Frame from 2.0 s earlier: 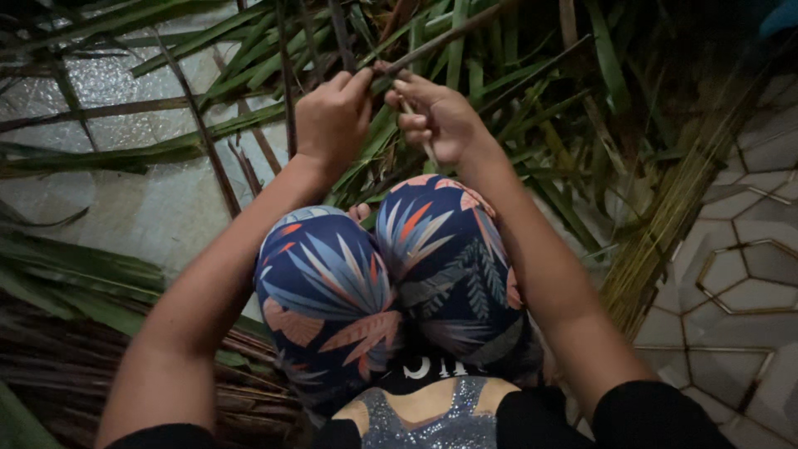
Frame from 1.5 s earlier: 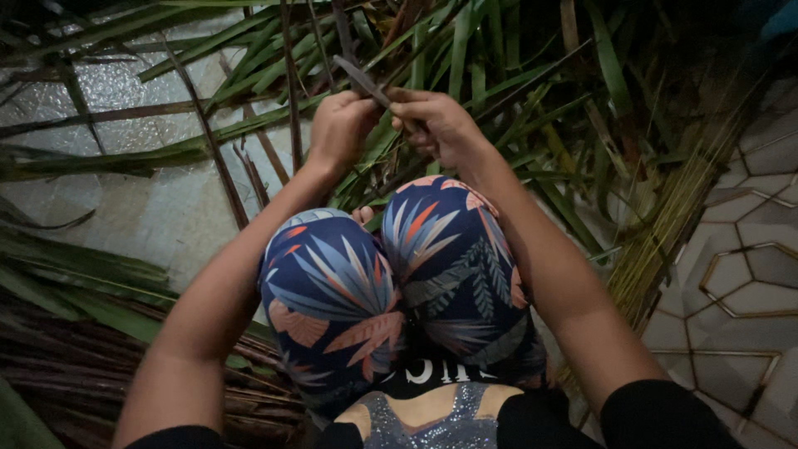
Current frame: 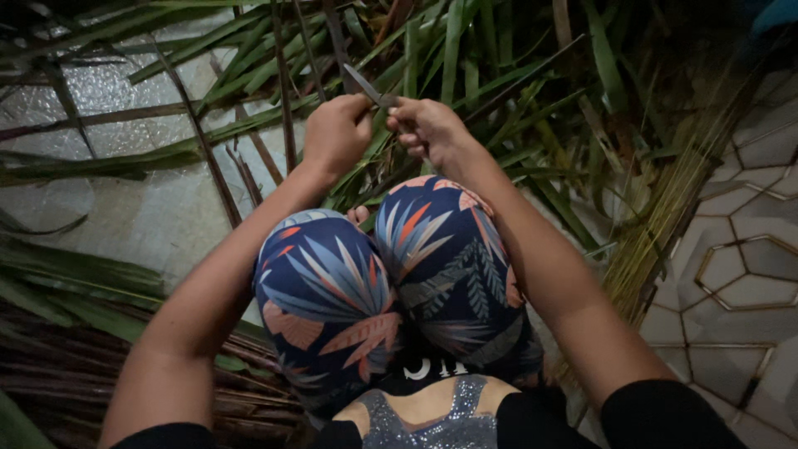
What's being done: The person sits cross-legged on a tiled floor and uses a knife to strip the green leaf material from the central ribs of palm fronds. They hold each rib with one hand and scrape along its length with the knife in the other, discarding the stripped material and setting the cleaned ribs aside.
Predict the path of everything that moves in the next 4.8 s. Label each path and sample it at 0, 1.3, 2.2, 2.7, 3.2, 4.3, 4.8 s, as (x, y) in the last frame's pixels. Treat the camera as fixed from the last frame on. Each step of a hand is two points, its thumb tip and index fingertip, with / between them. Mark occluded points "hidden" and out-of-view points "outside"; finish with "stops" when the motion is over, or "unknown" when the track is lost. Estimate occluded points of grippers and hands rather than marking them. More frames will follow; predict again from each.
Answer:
small knife: (387, 105) (389, 100) (433, 61) (390, 86) (447, 65) (448, 72) (450, 86)
palm leaflet with thin rib: (418, 60) (417, 38) outside outside (472, 11) (487, 16) (465, 23)
left hand: (373, 111)/(383, 109) (370, 95)/(370, 109) (363, 91)/(368, 86) (371, 98)/(373, 85) (369, 95)/(370, 86) (373, 110)/(385, 98) (375, 111)/(383, 102)
right hand: (383, 114)/(383, 98) (387, 109)/(375, 86) (414, 68)/(418, 49) (396, 95)/(395, 81) (444, 74)/(441, 67) (445, 77)/(442, 75) (439, 90)/(441, 81)

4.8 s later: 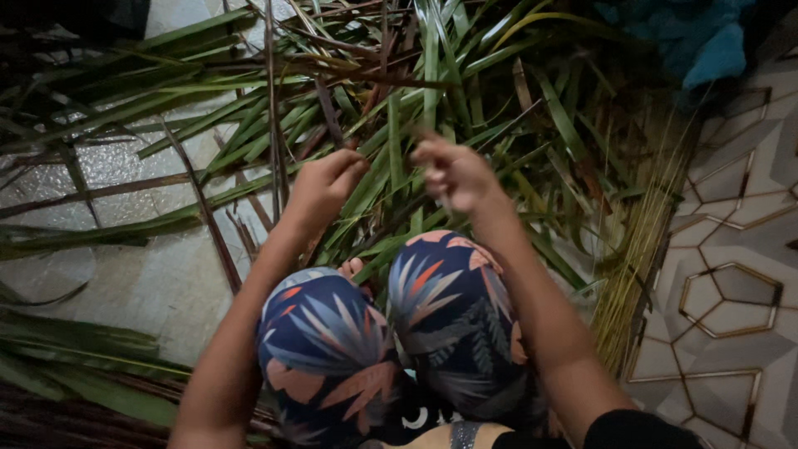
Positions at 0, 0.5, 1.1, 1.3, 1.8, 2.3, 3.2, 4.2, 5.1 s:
small knife: (429, 150) (430, 136) (428, 144) (392, 151) (439, 142) (437, 145) (482, 151) (543, 158) (458, 146)
palm leaflet with thin rib: (436, 100) (429, 96) (433, 110) (416, 117) (416, 130) (403, 133) (415, 145) (402, 139) (333, 115)
left hand: (364, 173)/(371, 165) (370, 171)/(372, 169) (358, 171)/(364, 165) (378, 161)/(381, 157) (363, 182)/(370, 183) (375, 172)/(378, 185) (358, 181)/(360, 178) (212, 165)/(209, 168) (376, 189)/(372, 188)
right hand: (419, 153)/(421, 146) (426, 141)/(423, 127) (427, 147)/(425, 133) (401, 163)/(397, 145) (434, 140)/(431, 128) (431, 144)/(427, 133) (474, 135)/(480, 131) (544, 143)/(541, 145) (460, 126)/(459, 135)

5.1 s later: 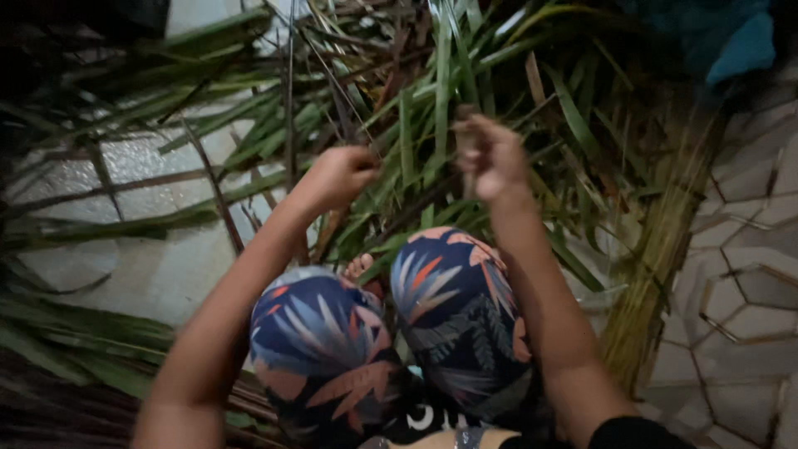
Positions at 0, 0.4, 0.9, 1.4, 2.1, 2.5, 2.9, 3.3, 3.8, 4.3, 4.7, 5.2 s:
small knife: (468, 137) (523, 108) (419, 147) (428, 137) (401, 146) (460, 133) (413, 159) (416, 147) (447, 137) (391, 160) (447, 138) (398, 174)
palm leaflet with thin rib: (343, 106) (340, 142) (379, 131) (392, 141) (396, 149) (396, 152) (380, 145) (392, 144) (399, 141) (383, 149) (391, 148) (381, 175)
narrow brown leaf strip: hidden hidden (379, 81) (378, 77) (382, 64) (385, 83) (394, 76) stops
left hand: (384, 180)/(381, 179) (346, 149)/(340, 156) (377, 138)/(381, 126) (387, 149)/(386, 143) (392, 150)/(400, 155) (384, 165)/(388, 164) (376, 159)/(376, 155) (386, 158)/(389, 155) (389, 162)/(392, 163) (378, 164)/(383, 165) (376, 165)/(383, 164) (379, 182)/(380, 182)
right hand: (469, 116)/(468, 125) (542, 82)/(534, 83) (416, 141)/(411, 136) (429, 133)/(429, 140) (406, 157)/(399, 146) (460, 128)/(461, 119) (414, 161)/(407, 149) (418, 153)/(416, 135) (443, 131)/(446, 112) (402, 170)/(391, 146) (435, 149)/(436, 132) (386, 194)/(404, 196)

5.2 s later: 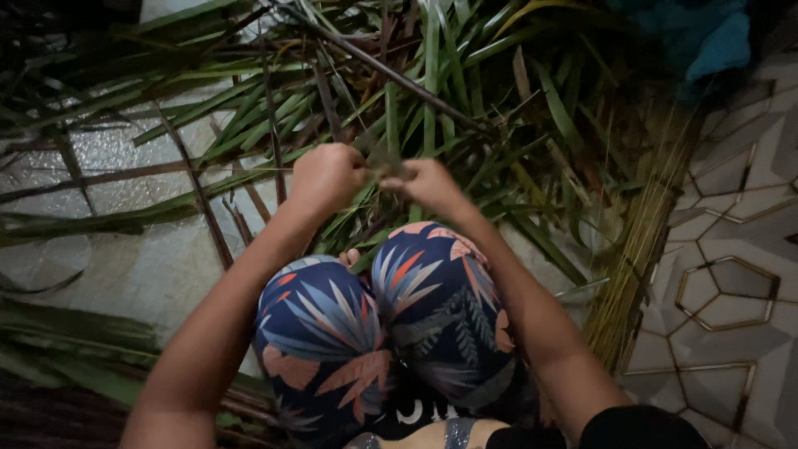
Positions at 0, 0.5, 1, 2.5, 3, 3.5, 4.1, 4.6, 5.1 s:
small knife: (389, 170) (612, 266) (610, 316) (385, 105) (386, 122) (366, 134) (370, 143) (381, 135) (403, 123)
palm leaflet with thin rib: (372, 171) (625, 248) hidden hidden hidden hidden hidden hidden hidden
broad dark brown palm leaflet: hidden hidden hidden (353, 64) (394, 57) (409, 59) (399, 79) (397, 73) (404, 81)
left hand: (370, 178)/(370, 179) (367, 170)/(367, 154) (373, 179)/(373, 168) (369, 134)/(360, 141) (348, 134)/(364, 122) (357, 124)/(363, 119) (360, 141)/(362, 142) (378, 136)/(381, 137) (383, 148)/(385, 139)
right hand: (377, 190)/(395, 192) (594, 263)/(597, 280) (578, 286)/(597, 283) (380, 107)/(372, 84) (387, 132)/(378, 101) (371, 143)/(362, 121) (376, 153)/(388, 158) (379, 143)/(384, 139) (378, 143)/(390, 143)

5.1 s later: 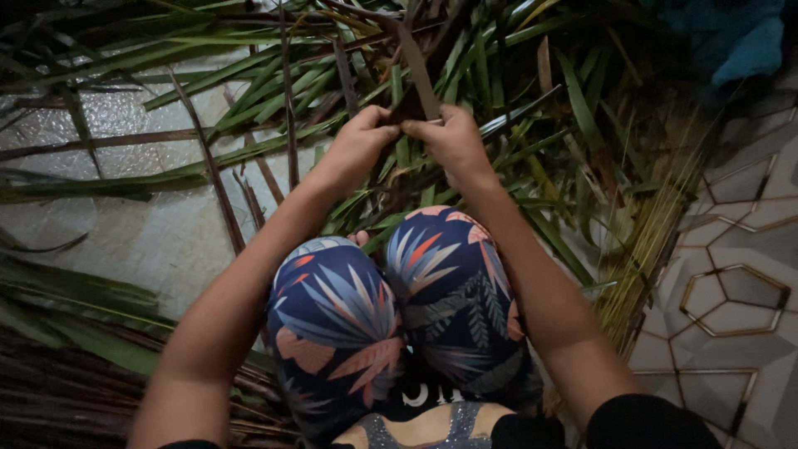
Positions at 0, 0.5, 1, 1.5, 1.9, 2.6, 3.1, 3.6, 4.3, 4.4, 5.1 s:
small knife: (429, 106) (428, 106) (496, 129) (411, 123) (401, 137) (461, 117) (445, 129) (420, 128) (458, 130) (444, 139) (464, 126)
broad dark brown palm leaflet: (434, 62) (437, 62) (448, 70) (441, 61) (437, 63) (427, 89) (432, 82) (434, 72) (430, 98) stops
left hand: (407, 129)/(409, 121) (406, 140)/(406, 134) (364, 127)/(371, 118) (393, 135)/(393, 133) (400, 142)/(394, 133) (392, 140)/(377, 145) (387, 146)/(383, 147) (398, 125)/(395, 126) (382, 152)/(380, 152) (386, 148)/(384, 146) (385, 150)/(381, 139)
right hand: (402, 124)/(413, 126) (401, 124)/(410, 123) (499, 105)/(496, 115) (423, 127)/(415, 119) (404, 147)/(399, 125) (455, 109)/(450, 90) (440, 119)/(431, 103) (422, 135)/(419, 117) (455, 117)/(451, 127) (438, 131)/(433, 130) (456, 115)/(459, 120)

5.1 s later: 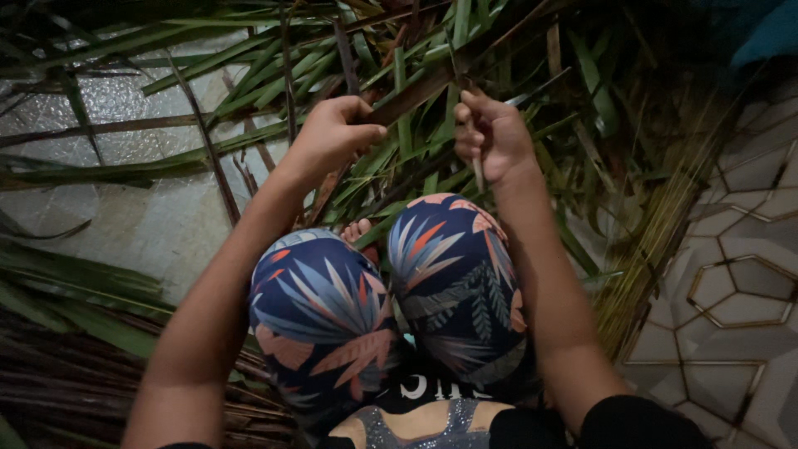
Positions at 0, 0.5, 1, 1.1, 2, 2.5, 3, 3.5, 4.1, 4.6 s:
small knife: (469, 112) (433, 128) (467, 120) (428, 122) (417, 121) (450, 114) (434, 129) (485, 107) (509, 108) (583, 131)
broad dark brown palm leaflet: (434, 80) (420, 89) (426, 82) (423, 78) (427, 79) (417, 90) (413, 101) (398, 126) (386, 132) (316, 143)
left hand: (387, 137)/(382, 126) (409, 125)/(405, 127) (394, 139)/(389, 143) (401, 131)/(396, 136) (411, 128)/(405, 129) (401, 138)/(399, 134) (412, 132)/(406, 131) (389, 152)/(386, 150) (379, 160)/(380, 157) (337, 153)/(335, 149)
right hand: (461, 100)/(464, 105) (432, 126)/(434, 136) (459, 102)/(462, 115) (436, 123)/(430, 122) (424, 129)/(417, 117) (446, 104)/(445, 111) (435, 117)/(436, 127) (480, 93)/(482, 99) (506, 92)/(504, 107) (585, 94)/(581, 112)

